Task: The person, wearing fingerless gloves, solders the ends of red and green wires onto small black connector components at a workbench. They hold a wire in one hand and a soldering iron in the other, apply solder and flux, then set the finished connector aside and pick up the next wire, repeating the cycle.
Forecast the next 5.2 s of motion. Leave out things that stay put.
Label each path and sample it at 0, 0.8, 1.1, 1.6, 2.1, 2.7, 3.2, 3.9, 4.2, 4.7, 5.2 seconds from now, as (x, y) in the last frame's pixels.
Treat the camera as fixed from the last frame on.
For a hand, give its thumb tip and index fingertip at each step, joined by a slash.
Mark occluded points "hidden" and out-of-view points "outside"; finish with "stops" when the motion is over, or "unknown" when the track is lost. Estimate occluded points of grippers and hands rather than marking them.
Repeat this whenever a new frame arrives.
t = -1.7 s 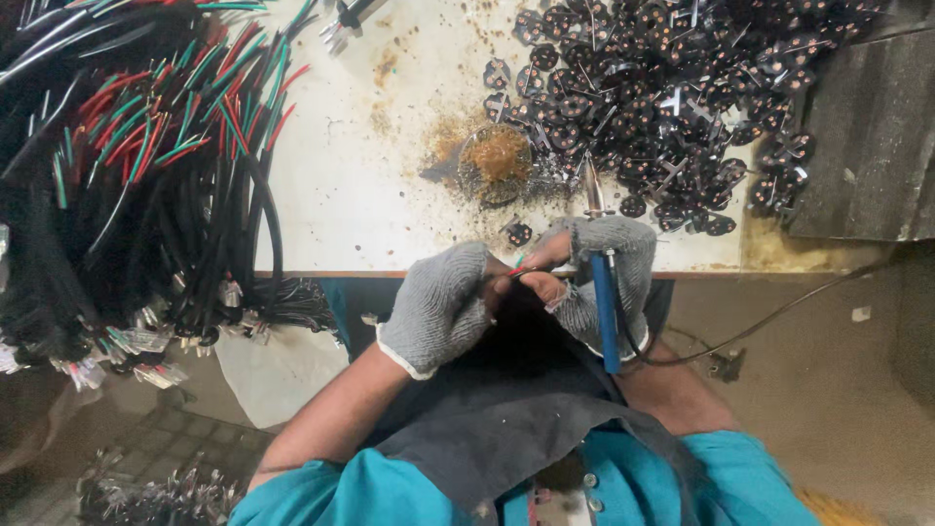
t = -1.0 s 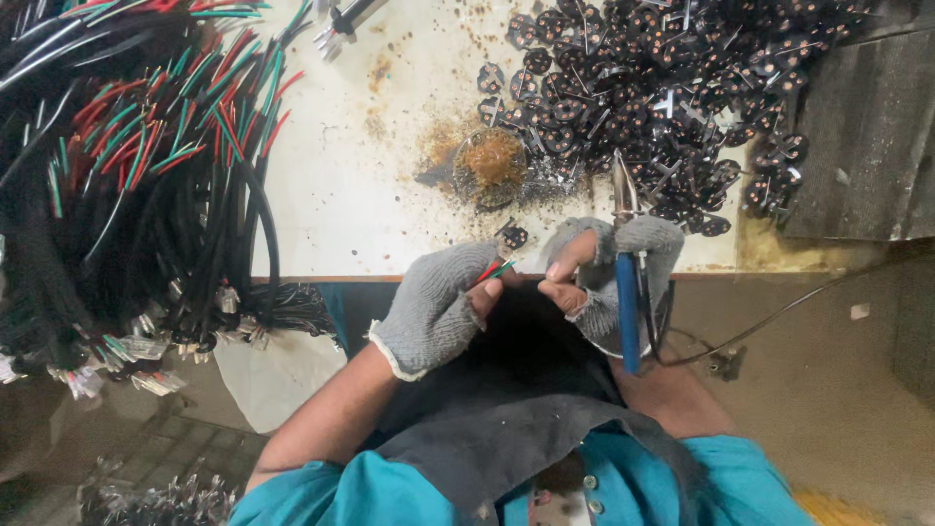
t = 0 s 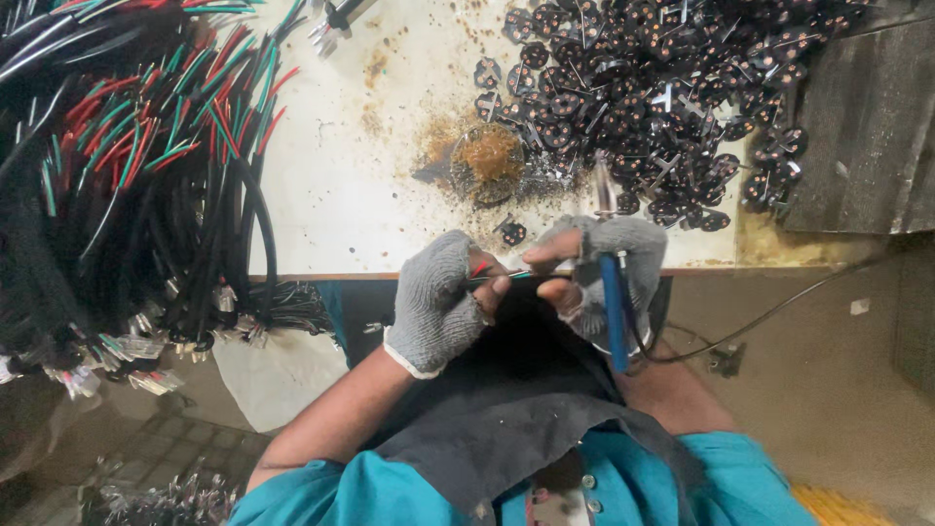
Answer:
blue-handled soldering iron: (609, 263) (634, 278) (576, 255) (559, 253) (575, 293) (575, 315) (562, 326) (574, 315) (562, 324) (570, 323) (573, 295)
black cable with red and green wires: (482, 275) (456, 293) (419, 192) (417, 217) (489, 249) (498, 247) stops
left hand: (505, 282)/(494, 278) (491, 284)/(469, 278) (451, 189)/(434, 191) (454, 210)/(439, 214) (494, 261)/(484, 254) (493, 263)/(480, 254) stops
right hand: (532, 280)/(534, 259) (543, 254)/(547, 251) (526, 233)/(538, 233) (505, 246)/(523, 235) (538, 320)/(556, 264) (545, 304)/(541, 287) (541, 308)/(539, 304) (552, 313)/(546, 283) (541, 308)/(552, 311) (542, 291)/(557, 317) (540, 287)/(550, 269)

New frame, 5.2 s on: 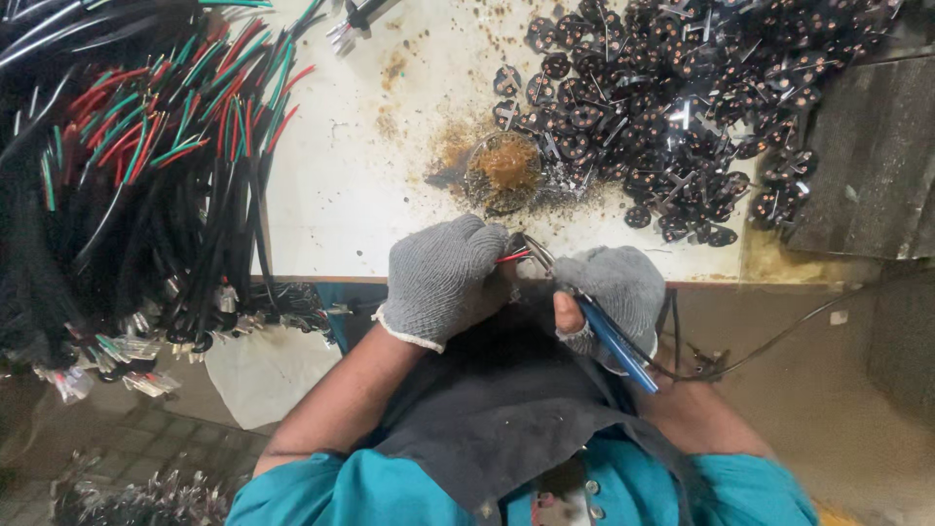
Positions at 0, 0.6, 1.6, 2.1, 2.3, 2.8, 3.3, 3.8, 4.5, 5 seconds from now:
blue-handled soldering iron: (584, 307) (596, 318) (593, 324) (595, 325) (595, 323) (587, 280) (597, 256) (608, 274) (604, 293) (605, 297)
black cable with red and green wires: (511, 256) (511, 256) (511, 256) (512, 255) (511, 256) (511, 254) (507, 261) (516, 277) (507, 292) (504, 291)
small round black connector: (516, 243) (516, 243) (516, 243) (516, 243) (516, 243) (516, 243) (516, 243) (524, 243) (518, 246) (492, 236)
left hand: (506, 267)/(493, 257) (509, 266)/(492, 257) (510, 263)/(492, 258) (509, 261)/(494, 260) (509, 265)/(492, 259) (508, 263)/(493, 257) (516, 273)/(498, 256) (515, 289)/(509, 285) (510, 301)/(505, 293) (519, 299)/(503, 295)
right hand: (552, 298)/(561, 280) (566, 316)/(572, 295) (560, 314)/(563, 295) (561, 314)/(564, 295) (565, 309)/(565, 293) (542, 260)/(557, 261) (519, 259)/(527, 249) (531, 279)/(539, 279) (525, 293)/(537, 288) (528, 296)/(539, 290)

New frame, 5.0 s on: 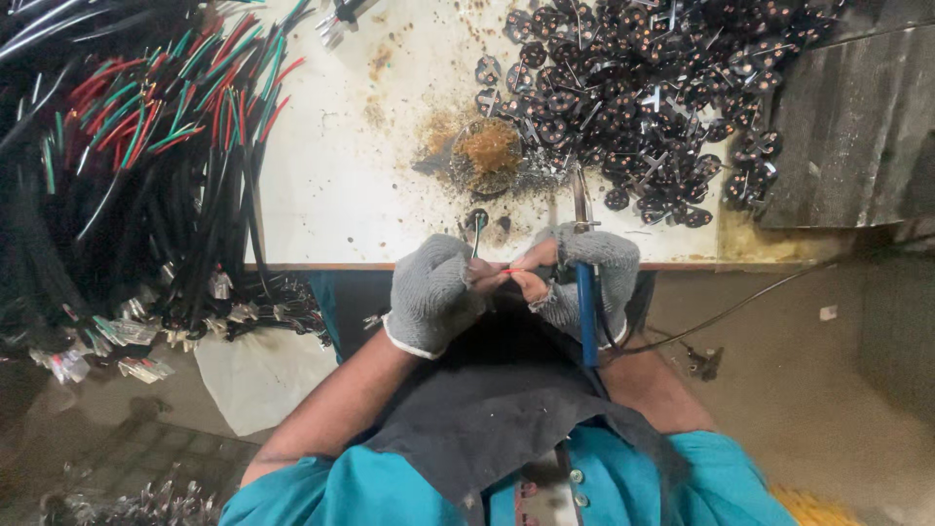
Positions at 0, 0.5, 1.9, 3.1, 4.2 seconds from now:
blue-handled soldering iron: (584, 269) (574, 247) (599, 261) (548, 251) (541, 315)
black cable with red and green wires: (489, 269) (423, 163) (496, 284) (488, 233) (479, 233)
small round black connector: (478, 219) (424, 105) (540, 242) (492, 226) (491, 226)
left hand: (505, 279)/(489, 274) (445, 161)/(429, 162) (510, 307)/(493, 299) (485, 241)/(474, 232) (484, 241)/(468, 238)
right hand: (511, 270)/(522, 266) (518, 225)/(529, 226) (525, 254)/(542, 236) (495, 242)/(505, 218) (524, 299)/(517, 284)

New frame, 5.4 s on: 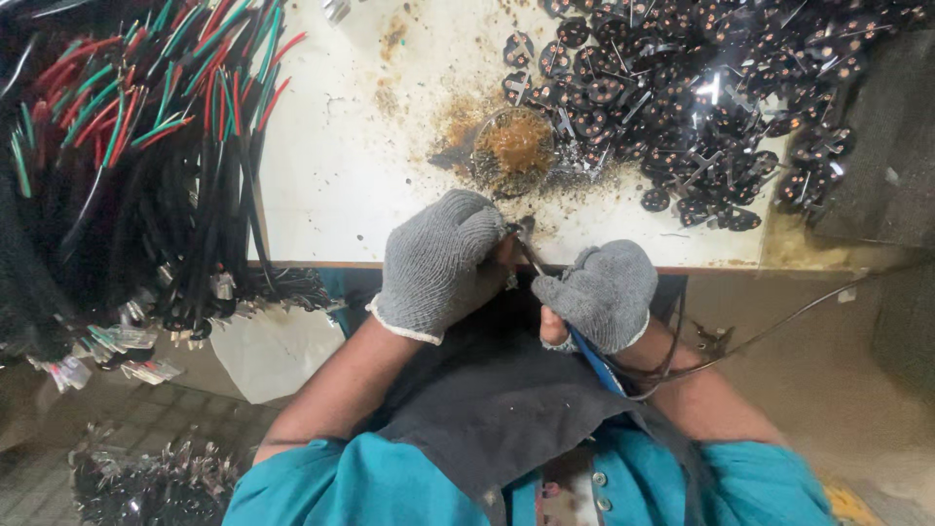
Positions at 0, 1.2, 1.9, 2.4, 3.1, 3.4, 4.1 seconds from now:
blue-handled soldering iron: (568, 321) (596, 292) (599, 259) (621, 254) (582, 263) stops
right hand: (551, 307)/(541, 286) (555, 295)/(571, 273) (543, 250)/(538, 241) (556, 242)/(544, 228) (546, 247)/(531, 232) (534, 251)/(523, 234) (541, 241)/(524, 229)

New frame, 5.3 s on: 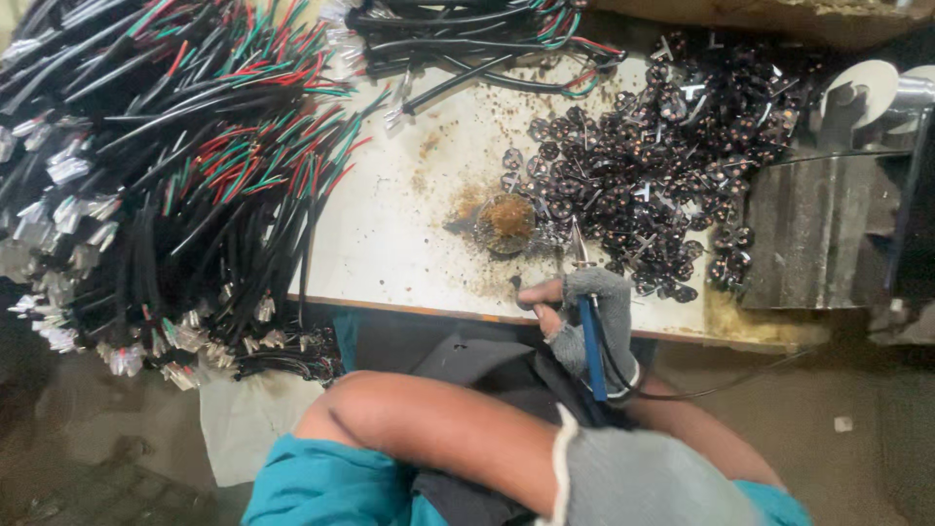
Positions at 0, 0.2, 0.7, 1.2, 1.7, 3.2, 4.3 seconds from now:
blue-handled soldering iron: (587, 302) (627, 323) (673, 276) (645, 255) (601, 328) (584, 314) (581, 297)
small round black connector: hidden hidden (637, 246) (622, 243) (534, 318) (540, 295) hidden
right hand: (540, 307)/(540, 296) (571, 308)/(582, 303) (628, 249)/(669, 237) (617, 243)/(633, 220) (540, 319)/(553, 317) (548, 299)/(538, 287) (531, 285)/(548, 280)

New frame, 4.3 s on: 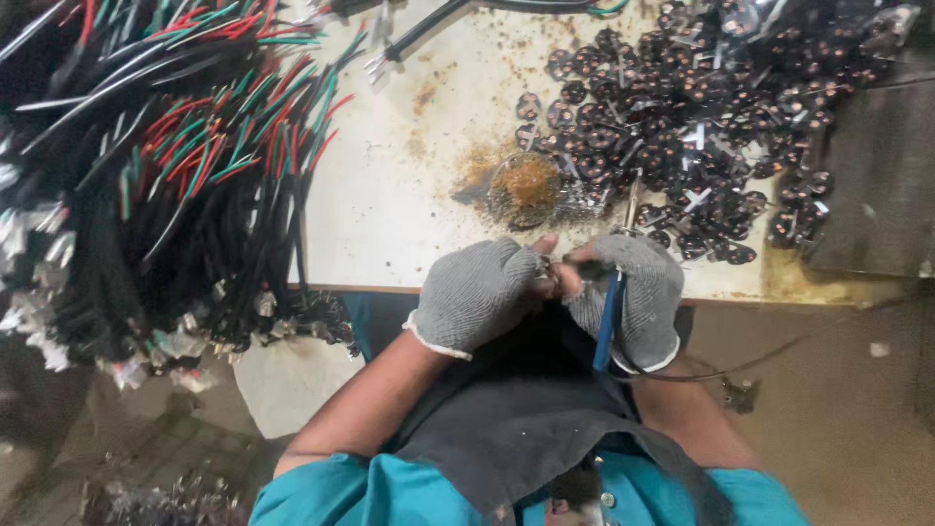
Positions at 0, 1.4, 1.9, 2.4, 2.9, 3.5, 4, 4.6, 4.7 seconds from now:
blue-handled soldering iron: (618, 275) (609, 289) (619, 293) (624, 291) (624, 295) (609, 288) (593, 282) (634, 306) (615, 322)
black cable with red and green wires: (542, 273) (541, 294) (533, 275) (527, 285) (519, 296) (461, 203) (469, 195) (513, 276) (520, 273)
left hand: (538, 300)/(547, 249) (521, 319)/(524, 295) (515, 294)/(526, 287) (525, 293)/(524, 283) (532, 308)/(519, 298) (479, 215)/(467, 215) (494, 196)/(477, 199) (522, 277)/(510, 275) (524, 278)/(515, 274)
right hand: (558, 262)/(578, 256) (538, 293)/(545, 290) (540, 288)/(555, 283) (548, 294)/(557, 290) (550, 297)/(559, 297) (563, 256)/(574, 259) (544, 272)/(561, 266) (588, 332)/(580, 284) (587, 349)/(586, 294)

